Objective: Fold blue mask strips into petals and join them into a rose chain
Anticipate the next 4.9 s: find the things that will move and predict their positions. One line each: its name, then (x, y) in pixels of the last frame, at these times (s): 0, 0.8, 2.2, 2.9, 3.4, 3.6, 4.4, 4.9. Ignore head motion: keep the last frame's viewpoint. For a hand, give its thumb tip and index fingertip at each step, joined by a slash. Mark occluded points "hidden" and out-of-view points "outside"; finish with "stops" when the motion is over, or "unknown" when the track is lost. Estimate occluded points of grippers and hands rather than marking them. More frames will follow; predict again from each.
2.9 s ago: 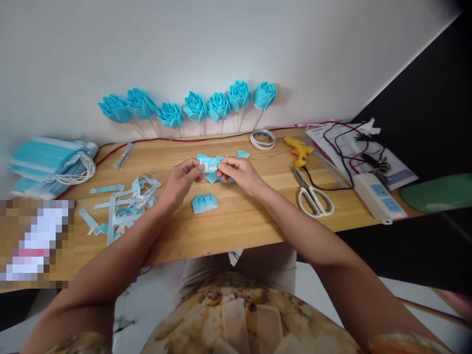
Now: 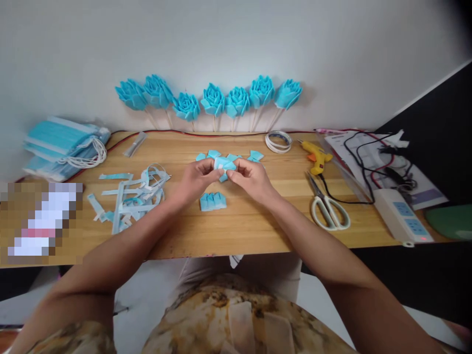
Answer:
left hand: (227, 170)/(215, 177) (222, 168)/(223, 172) (220, 171)/(223, 176) (221, 159)/(220, 166) (228, 171)/(218, 174) (227, 170)/(218, 174) (227, 168)/(220, 172) (226, 166)/(216, 171)

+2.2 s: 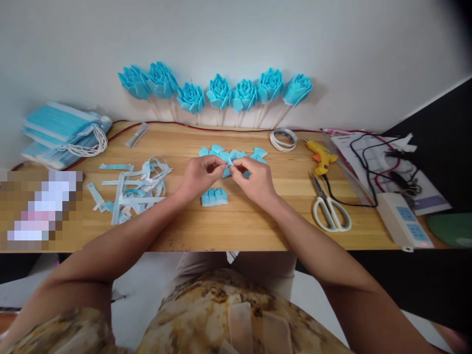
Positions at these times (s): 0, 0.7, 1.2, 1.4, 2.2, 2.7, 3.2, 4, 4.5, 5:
left hand: (224, 168)/(226, 172) (225, 155)/(224, 162) (232, 167)/(222, 170) (231, 166)/(222, 170) (231, 165)/(223, 169) (231, 162)/(220, 167) (223, 159)/(220, 163) (224, 166)/(226, 171) stops
right hand: (232, 168)/(232, 173) (233, 165)/(237, 170) (230, 169)/(244, 176) (231, 170)/(244, 176) (232, 170)/(239, 177) (230, 167)/(234, 173) (232, 162)/(239, 169) (232, 167)/(235, 172) stops

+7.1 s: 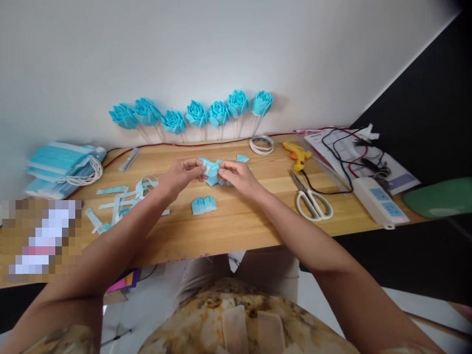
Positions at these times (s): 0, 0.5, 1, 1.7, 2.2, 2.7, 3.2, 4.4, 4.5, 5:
right hand: (218, 171)/(219, 176) (218, 168)/(221, 174) (218, 167)/(220, 170) (218, 170)/(217, 172) (217, 171)/(217, 176) (218, 171)/(218, 174) (216, 170)/(218, 173) (221, 166)/(224, 171) (223, 163)/(221, 164) (217, 170)/(217, 173)

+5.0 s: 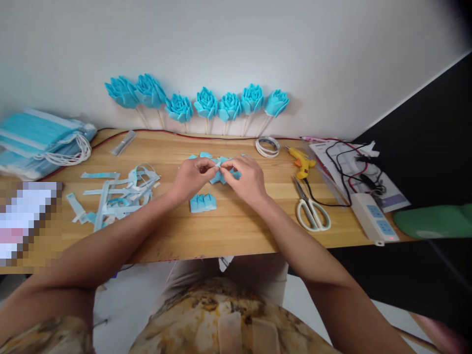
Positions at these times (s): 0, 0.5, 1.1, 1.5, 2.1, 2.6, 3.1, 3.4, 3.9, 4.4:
left hand: (217, 169)/(215, 176) (217, 168)/(217, 175) (220, 169)/(217, 176) (219, 170)/(216, 176) (213, 163)/(211, 168) (217, 168)/(218, 170) (216, 169)/(217, 172) (214, 170)/(216, 174) (217, 169)/(216, 175) (213, 160)/(212, 165)
right hand: (222, 168)/(221, 171) (224, 168)/(219, 172) (223, 169)/(221, 153) (225, 169)/(219, 155) (224, 168)/(227, 173) (223, 168)/(226, 174) (223, 170)/(224, 176) (222, 171)/(225, 176) (223, 170)/(226, 176) (225, 167)/(229, 173)

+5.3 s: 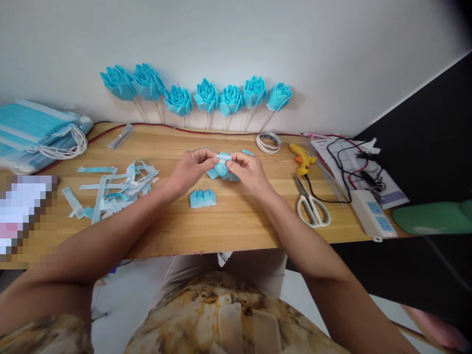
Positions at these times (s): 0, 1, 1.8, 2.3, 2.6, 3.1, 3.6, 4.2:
folded blue mask petal: (223, 160) (213, 151) (219, 154) (218, 157) (219, 159) (220, 156) (129, 76) (168, 145)
small white tape backing strip: hidden hidden (219, 152) (218, 157) (218, 157) (224, 151) (156, 164) hidden
left hand: (219, 159)/(215, 166) (209, 150)/(206, 156) (218, 159)/(213, 164) (219, 162)/(217, 164) (219, 163)/(217, 164) (219, 162)/(215, 165) (127, 92)/(119, 100) (160, 148)/(155, 159)
right hand: (226, 163)/(234, 169) (222, 160)/(220, 168) (225, 158)/(222, 163) (222, 160)/(221, 166) (224, 161)/(219, 165) (231, 154)/(227, 159) (167, 156)/(163, 166) (184, 143)/(177, 145)

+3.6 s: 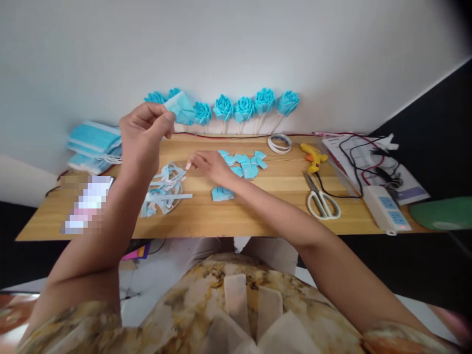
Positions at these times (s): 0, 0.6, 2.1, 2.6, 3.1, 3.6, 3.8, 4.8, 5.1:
folded blue mask petal: (181, 108) (201, 151) (252, 149) (246, 174) (228, 170) (235, 159) stops
chain of joined blue petals: (223, 194) (223, 194) (223, 194) (223, 194) (225, 182) (230, 167) (228, 168) (221, 156) (220, 154)
left hand: (179, 118)/(174, 124) (196, 154)/(191, 162) (221, 168)/(222, 169) (212, 188)/(212, 191) (221, 168)/(222, 171) (238, 175)/(235, 176) (237, 175)/(234, 179) (228, 161)/(227, 170) (231, 164)/(229, 170)
right hand: (196, 159)/(192, 167) (212, 149)/(205, 151) (250, 156)/(253, 160) (251, 178)/(253, 179) (231, 175)/(235, 176) (237, 162)/(239, 164) (235, 164)/(238, 166) stops

